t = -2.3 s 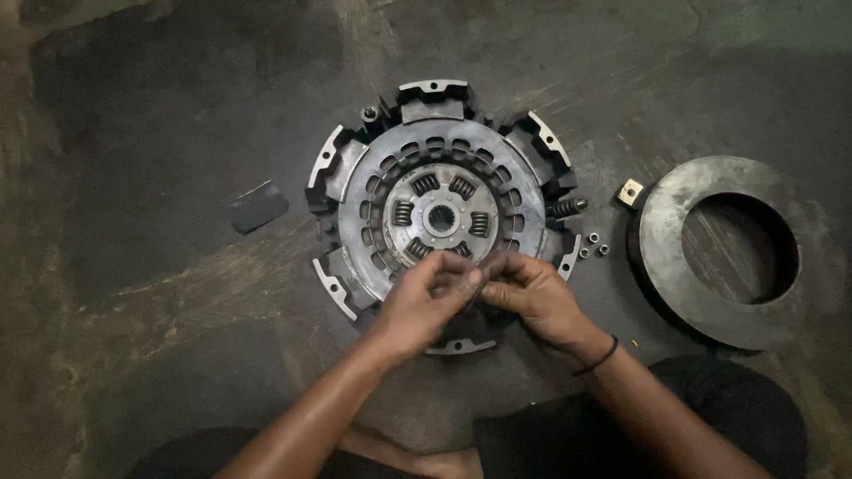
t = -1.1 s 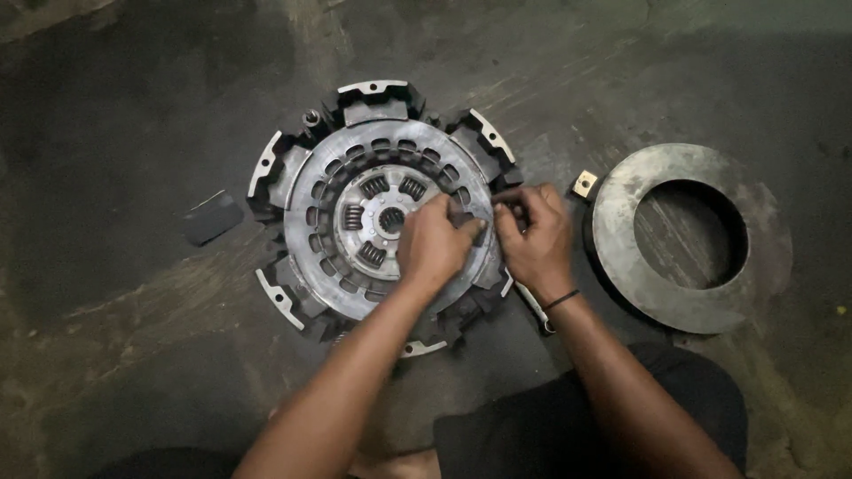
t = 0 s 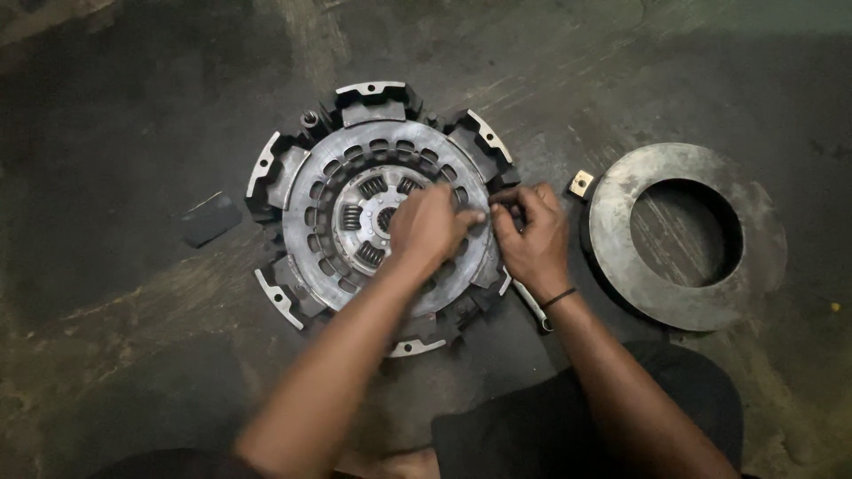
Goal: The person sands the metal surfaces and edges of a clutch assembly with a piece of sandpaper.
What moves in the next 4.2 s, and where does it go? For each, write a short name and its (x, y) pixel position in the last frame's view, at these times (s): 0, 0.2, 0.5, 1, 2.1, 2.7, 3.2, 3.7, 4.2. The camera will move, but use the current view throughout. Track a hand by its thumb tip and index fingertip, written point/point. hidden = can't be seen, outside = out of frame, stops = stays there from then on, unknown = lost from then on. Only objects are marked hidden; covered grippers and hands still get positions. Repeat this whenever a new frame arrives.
small dark piece of sandpaper: (465, 213) (459, 195) (464, 209) (461, 205) (473, 212) (470, 205) (466, 192) (472, 196) (475, 204)
left hand: (482, 220)/(448, 211) (476, 195)/(445, 198) (479, 215)/(449, 208) (474, 209)/(449, 202) (485, 220)/(466, 213) (481, 217)/(462, 201) (478, 201)/(460, 195) (481, 205)/(464, 196) (485, 215)/(464, 205)

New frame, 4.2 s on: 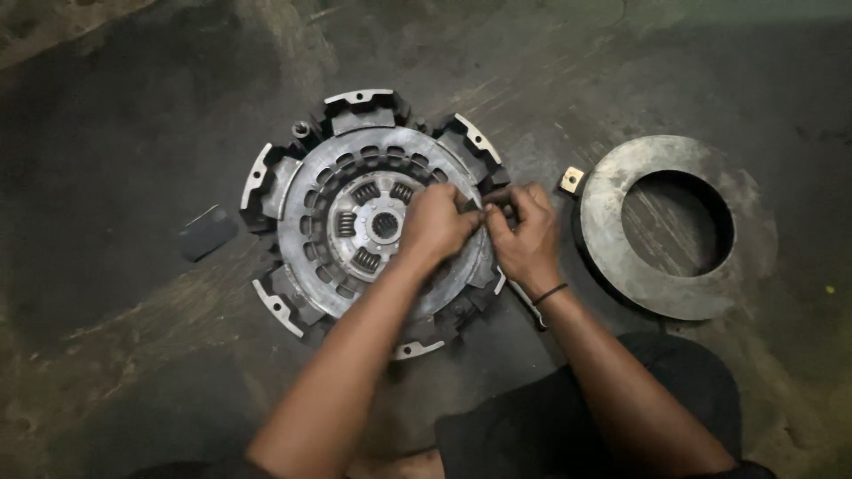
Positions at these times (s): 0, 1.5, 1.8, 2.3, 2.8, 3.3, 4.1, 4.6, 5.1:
left hand: (480, 217)/(459, 208) (477, 210)/(456, 204) (478, 216)/(456, 208) (473, 205)/(443, 193) (471, 209)/(450, 203) (472, 204)/(451, 196) (469, 202)/(451, 192) (470, 212)/(459, 203) (476, 222)/(460, 208)

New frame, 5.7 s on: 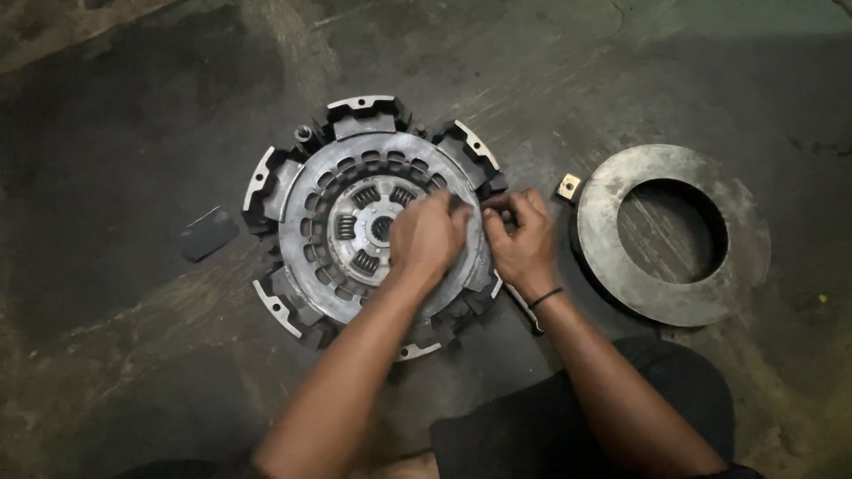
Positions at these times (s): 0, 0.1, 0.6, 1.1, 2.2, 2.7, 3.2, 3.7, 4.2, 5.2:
small dark piece of sandpaper: (457, 204) (456, 202) (456, 201) (452, 195) (456, 201) (474, 183) (447, 186) (459, 187) (461, 187) (463, 199)
left hand: (469, 210)/(448, 205) (470, 209)/(450, 197) (469, 204)/(449, 196) (464, 199)/(444, 199) (474, 206)/(449, 210) (466, 203)/(468, 172) (458, 188)/(441, 184) (467, 192)/(453, 187) (469, 192)/(462, 189) (461, 221)/(471, 197)

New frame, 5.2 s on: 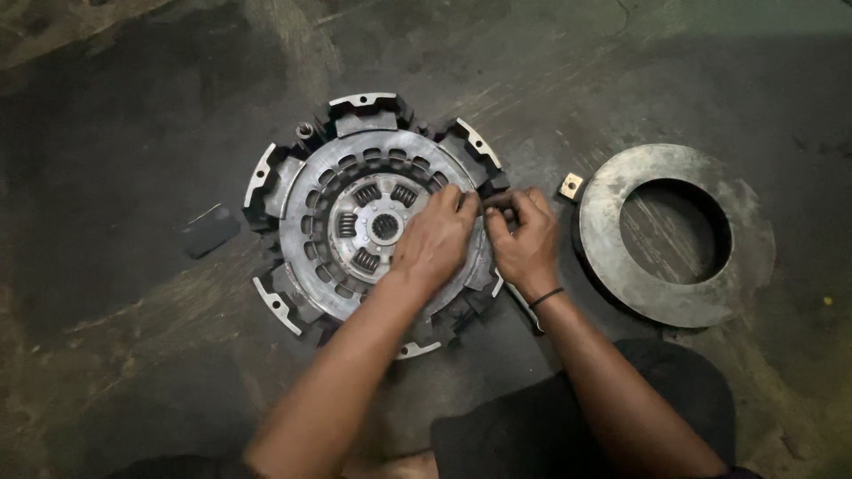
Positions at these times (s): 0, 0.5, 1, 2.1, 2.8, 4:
left hand: (463, 221)/(473, 196) (458, 227)/(477, 203) (459, 231)/(476, 211) (448, 224)/(468, 195) (457, 234)/(478, 209) (467, 237)/(480, 215)
right hand: (491, 211)/(490, 203) (490, 211)/(490, 203) (493, 211)/(492, 200) (506, 213)/(510, 193) stops

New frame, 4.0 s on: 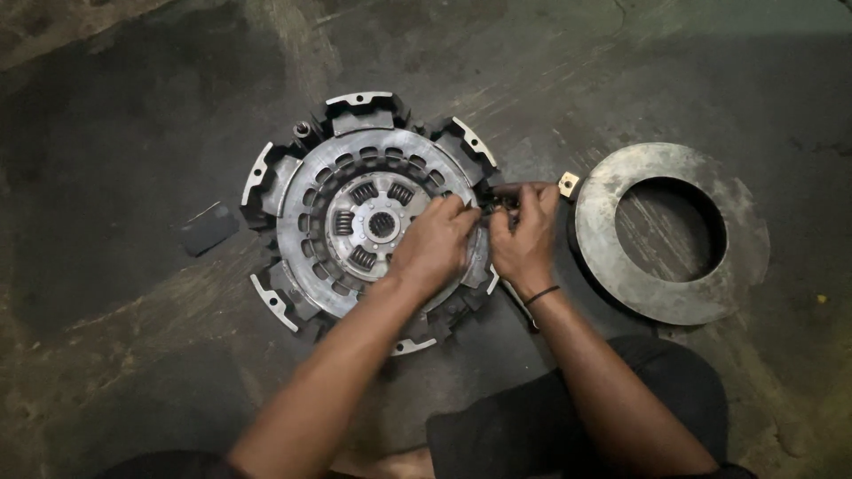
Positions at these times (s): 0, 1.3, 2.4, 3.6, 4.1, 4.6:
left hand: (464, 233)/(478, 211) (458, 240)/(475, 218) (461, 255)/(474, 230) (453, 281)/(470, 249) (454, 271)/(473, 244) (440, 273)/(469, 247)

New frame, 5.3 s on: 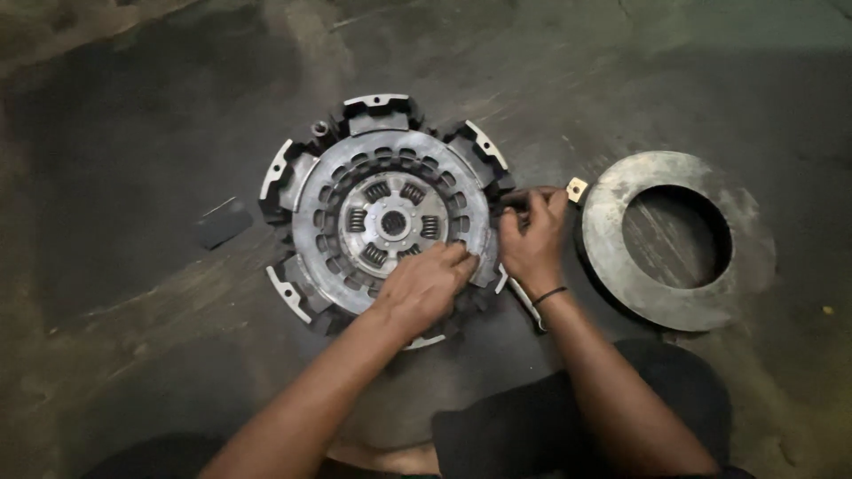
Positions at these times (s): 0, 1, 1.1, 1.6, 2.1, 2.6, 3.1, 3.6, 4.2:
small dark piece of sandpaper: hidden (349, 294) (374, 296) (394, 265) (382, 281) (443, 255) (438, 270) (433, 263) (429, 293)
left hand: (451, 282)/(473, 264) (340, 307)/(359, 284) (347, 311)/(366, 291) (362, 258)/(375, 268) (369, 285)/(368, 269) (330, 242)/(328, 225) (323, 241)/(320, 237) (329, 242)/(323, 235) (331, 242)/(325, 237)
right hand: (509, 210)/(514, 198) (418, 283)/(421, 253) (380, 311)/(377, 276) (401, 276)/(400, 269) (392, 289)/(389, 283) (440, 266)/(439, 251) (435, 284)/(427, 258) (434, 277)/(426, 252) (431, 304)/(425, 291)

